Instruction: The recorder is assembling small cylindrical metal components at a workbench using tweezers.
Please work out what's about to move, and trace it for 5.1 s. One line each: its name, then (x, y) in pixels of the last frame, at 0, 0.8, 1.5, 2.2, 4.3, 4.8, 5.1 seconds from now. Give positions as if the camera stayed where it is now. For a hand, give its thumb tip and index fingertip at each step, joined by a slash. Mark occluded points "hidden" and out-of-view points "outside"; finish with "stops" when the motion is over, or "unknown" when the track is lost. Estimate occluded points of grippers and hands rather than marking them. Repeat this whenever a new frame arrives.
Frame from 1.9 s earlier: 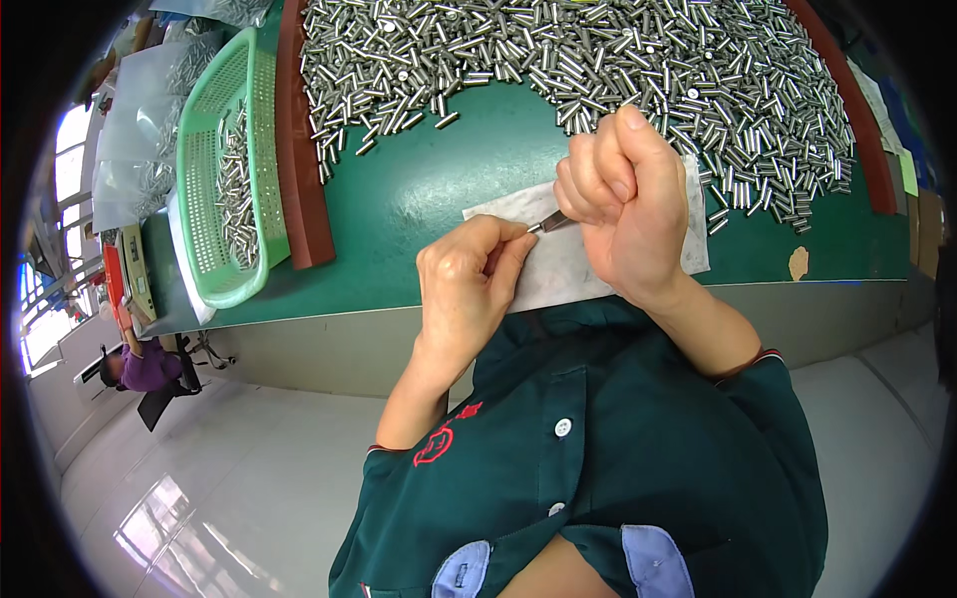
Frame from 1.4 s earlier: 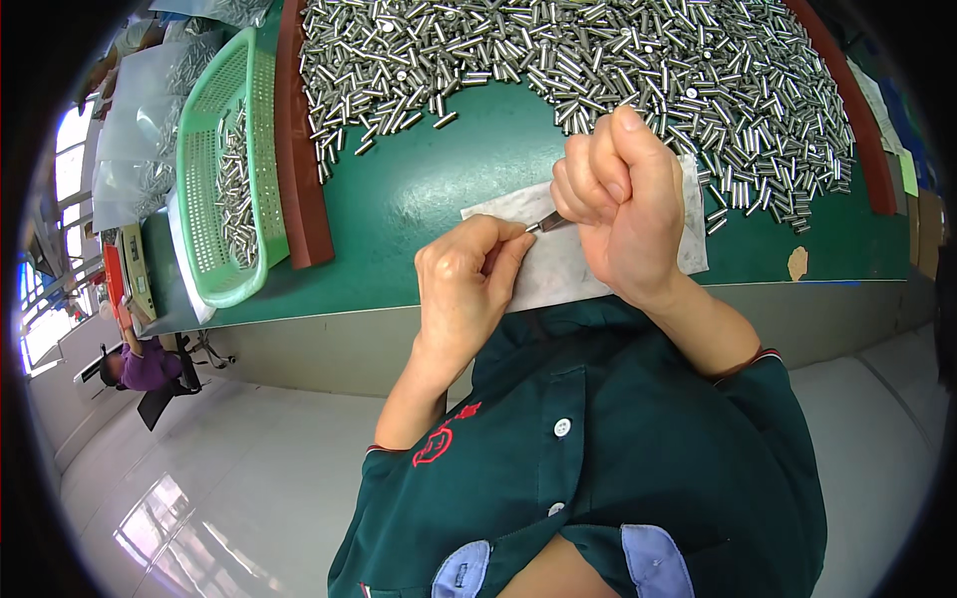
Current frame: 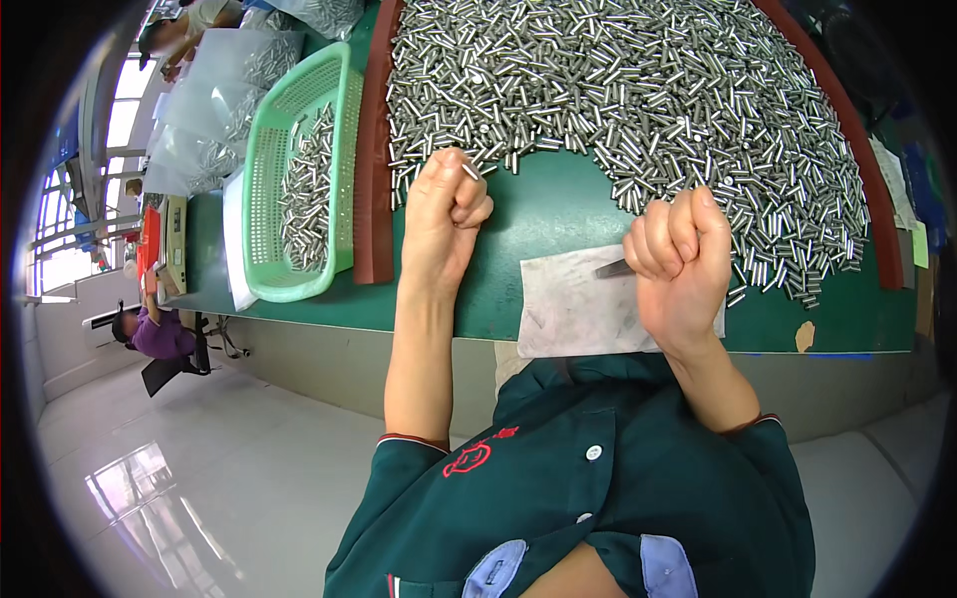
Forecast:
flat metal tweezers: (615, 269) (614, 273) (609, 284) (616, 289) hidden (605, 278) (606, 287)
small metal cylinder: hidden (494, 177) (586, 292) hidden hidden hidden hidden
left hand: (457, 160)/(459, 171) (489, 179)/(481, 184) (573, 299)/(562, 299) unknown
right hand: (699, 190)/(686, 254) (699, 192)/(688, 256) (680, 198)/(670, 266) (676, 202)/(670, 271) unknown

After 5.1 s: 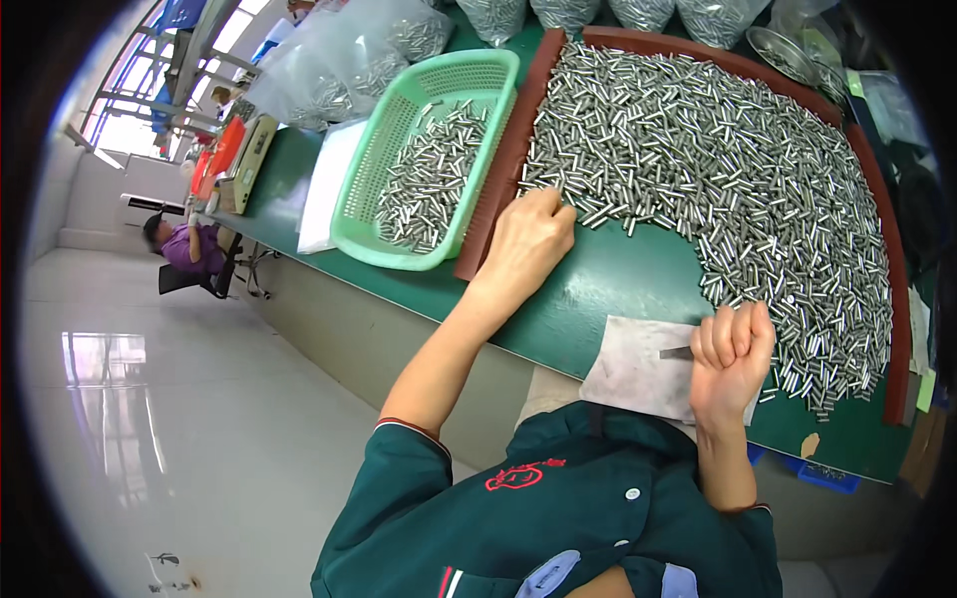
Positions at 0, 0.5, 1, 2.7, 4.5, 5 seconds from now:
left hand: (561, 226)/(561, 219) (594, 228)/(595, 218) (602, 237)/(610, 228) (592, 227)/(576, 216) (597, 230)/(586, 221) (596, 224)/(606, 223)

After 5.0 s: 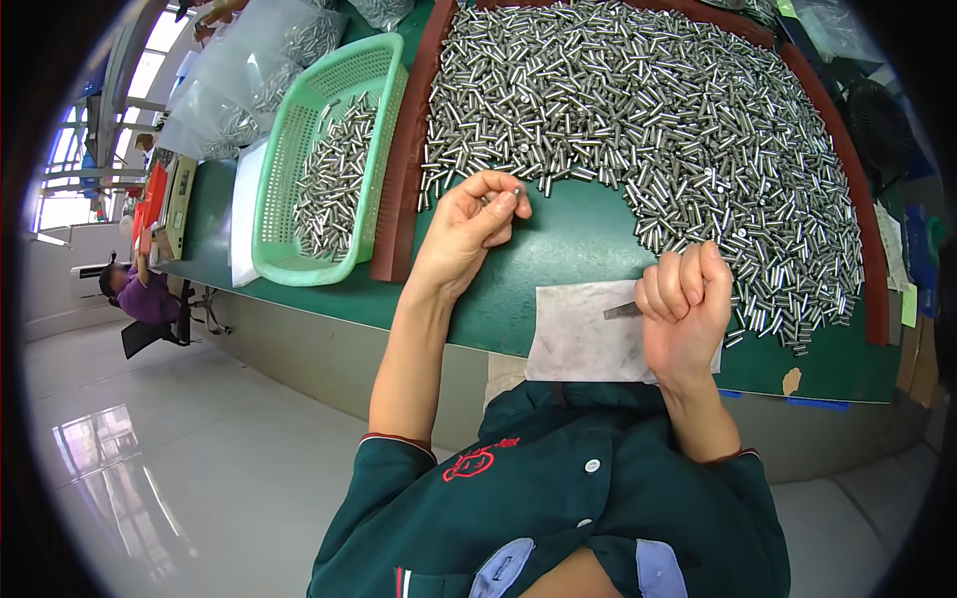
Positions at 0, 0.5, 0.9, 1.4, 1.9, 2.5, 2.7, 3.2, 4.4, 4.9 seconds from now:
flat metal tweezers: (622, 311) (622, 312) (626, 309) (619, 312) (619, 316) (613, 315) stops
small metal cylinder: (516, 193) (513, 201) (562, 268) (589, 312) (586, 313) (586, 311) (587, 311) (529, 264) hidden hidden
left hand: (508, 195)/(519, 192) (504, 194)/(526, 190) (552, 274)/(552, 267) (577, 320)/(564, 322) (575, 319)/(561, 323) (576, 317)/(562, 320) (577, 315)/(563, 318) (520, 256)/(538, 248) (513, 191)/(492, 193) (516, 192)/(523, 178)
right hand: (705, 244)/(693, 300) (705, 243)/(692, 300) (708, 241)/(694, 295) (695, 243)/(680, 302) (690, 245)/(675, 304) (673, 257)/(655, 314) (646, 271)/(635, 323) (662, 257)/(652, 311) (672, 257)/(660, 311) (672, 255)/(660, 309)

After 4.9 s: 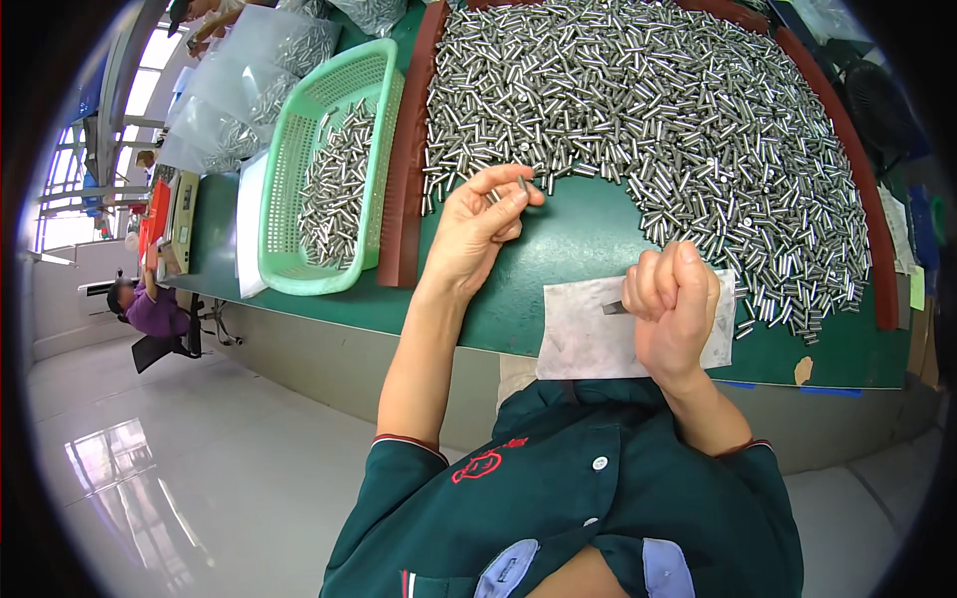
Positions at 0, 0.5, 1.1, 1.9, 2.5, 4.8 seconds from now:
small metal cylinder: (522, 184) (532, 191) (539, 196) (590, 301) (594, 307) hidden
left hand: (518, 191)/(524, 177) (528, 198)/(539, 183) (533, 205)/(541, 189) (576, 308)/(571, 301) (578, 312)/(575, 311) (532, 196)/(535, 186)

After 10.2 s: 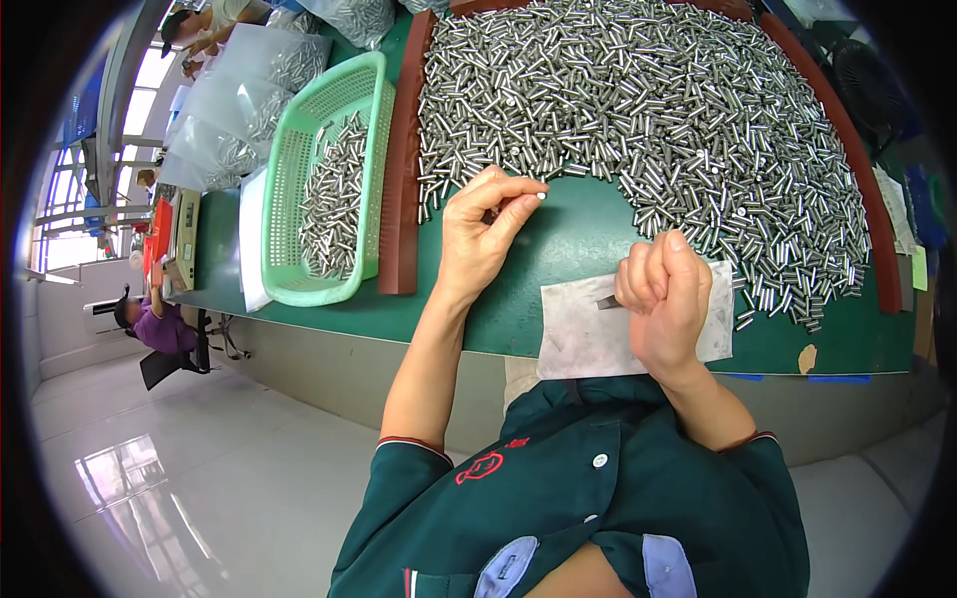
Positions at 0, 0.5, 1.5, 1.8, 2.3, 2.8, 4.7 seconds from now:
small metal cylinder: (540, 196) (583, 305) (581, 307) (582, 307) (541, 294) (518, 257) hidden
left hand: (531, 199)/(537, 190) (576, 316)/(569, 311) (578, 314)/(561, 317) (578, 314)/(562, 317) (544, 292)/(546, 294) (500, 245)/(518, 252) (513, 185)/(525, 178)

